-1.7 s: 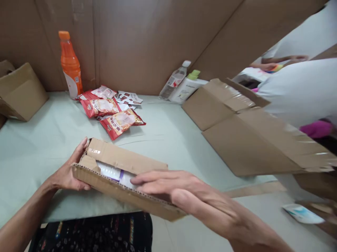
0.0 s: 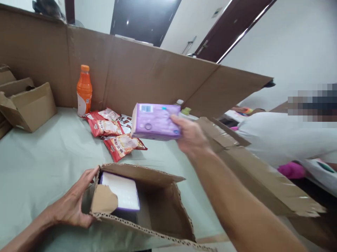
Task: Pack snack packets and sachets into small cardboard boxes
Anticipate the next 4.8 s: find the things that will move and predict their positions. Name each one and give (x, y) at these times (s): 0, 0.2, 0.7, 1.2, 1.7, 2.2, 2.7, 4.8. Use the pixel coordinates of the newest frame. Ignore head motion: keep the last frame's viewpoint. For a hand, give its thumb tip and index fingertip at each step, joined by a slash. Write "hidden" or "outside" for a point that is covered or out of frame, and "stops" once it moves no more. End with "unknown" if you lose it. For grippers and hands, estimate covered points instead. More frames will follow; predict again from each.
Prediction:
small cardboard box: (142, 204) (140, 198) (140, 199) (134, 208) (133, 193) (126, 195) outside hidden
small cardboard box: (266, 182) (266, 182) (266, 182) (266, 182) (266, 182) (266, 182) (266, 182) (211, 200)
purple tissue pack: (156, 122) (136, 115) (129, 124) stops
purple tissue pack: (120, 192) (120, 192) (120, 192) (126, 196) (119, 109) (115, 116) stops
left hand: (93, 212)/(98, 168) (92, 217)/(97, 169) (93, 218)/(99, 168) (95, 218)/(96, 167) (94, 227)/(97, 171) (89, 222)/(87, 168) outside (84, 199)/(87, 176)
right hand: (169, 114)/(163, 118) (142, 111)/(139, 117) (165, 189)/(150, 184) (136, 207)/(119, 179) (123, 113)/(126, 112) (134, 151)/(134, 151) (138, 169)/(137, 168) (231, 201)/(223, 198)

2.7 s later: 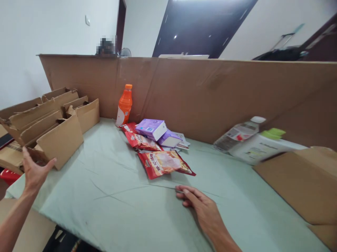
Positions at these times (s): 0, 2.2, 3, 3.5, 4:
small cardboard box: (57, 142) hidden (88, 137) stops
small cardboard box: (325, 238) outside (181, 246) outside (180, 238)
bunch of orange and white sachets: hidden hidden (173, 240) (166, 227) (272, 167)
left hand: (56, 156)/(24, 144) (115, 198)/(121, 176) (124, 244)/(129, 179) stops
right hand: (180, 189)/(177, 188) outside outside/(163, 223) (182, 233)/(175, 239) (288, 192)/(265, 171)

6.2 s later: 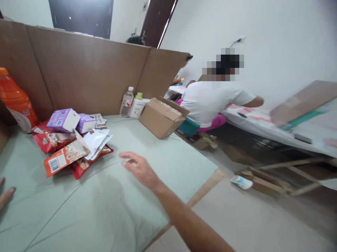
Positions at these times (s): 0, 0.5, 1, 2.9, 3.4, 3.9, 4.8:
small taped cardboard box: (162, 117) (160, 119) (167, 189) outside outside outside outside
red and clear snack bag: hidden hidden hidden (131, 180) (138, 178) (130, 176) (116, 173)
right hand: (122, 159)/(119, 156) (163, 118)/(168, 115) (188, 184)/(191, 182) (131, 167)/(134, 168) (136, 168)/(137, 164) unknown

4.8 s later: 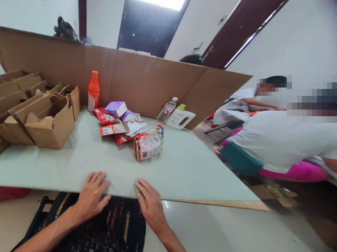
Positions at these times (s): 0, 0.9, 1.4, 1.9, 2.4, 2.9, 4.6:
left hand: (106, 196)/(111, 184) (93, 222)/(95, 211) (90, 221)/(93, 210) (89, 218)/(92, 207) unknown
right hand: (138, 192)/(133, 184) (130, 198)/(124, 183) (133, 199)/(127, 186) (136, 192)/(130, 184) (136, 195)/(130, 187) (138, 193)/(131, 188) (135, 214)/(132, 208)

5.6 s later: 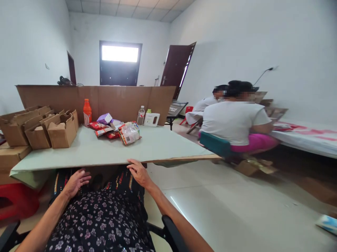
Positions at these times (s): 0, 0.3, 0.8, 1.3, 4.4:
small taped cardboard box: (62, 130) (62, 130) (62, 130) (62, 130) (102, 133)
red and clear snack bag: (130, 133) (130, 133) (130, 133) (130, 133) (110, 116)
left hand: (84, 169)/(86, 169) (74, 158)/(76, 159) unknown
right hand: (130, 168)/(125, 168) (129, 166)/(126, 161) (127, 163)/(125, 166) (126, 166)/(125, 169) (118, 113)/(120, 114)

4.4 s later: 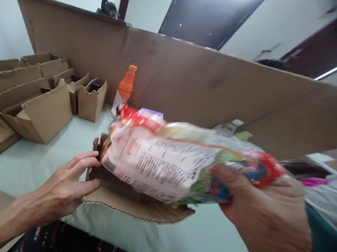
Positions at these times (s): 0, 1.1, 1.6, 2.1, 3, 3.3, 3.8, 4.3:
small taped cardboard box: (134, 193) (132, 178) (138, 182) (137, 179) (140, 173) (138, 168) (140, 168) (139, 172)
red and clear snack bag: (184, 160) (130, 168) (132, 178) (130, 176) (135, 174) (137, 174) (137, 174) hidden
left hand: (78, 180)/(100, 186) (82, 177)/(100, 183) (85, 179)/(103, 185) (86, 179)/(104, 183) (88, 179)/(107, 181) (92, 181)/(100, 156) (108, 163)/(116, 145) (106, 165)/(118, 158)
right hand: (226, 169)/(217, 161) (144, 162)/(145, 157) (144, 172)/(145, 164) (153, 178)/(145, 186) unknown

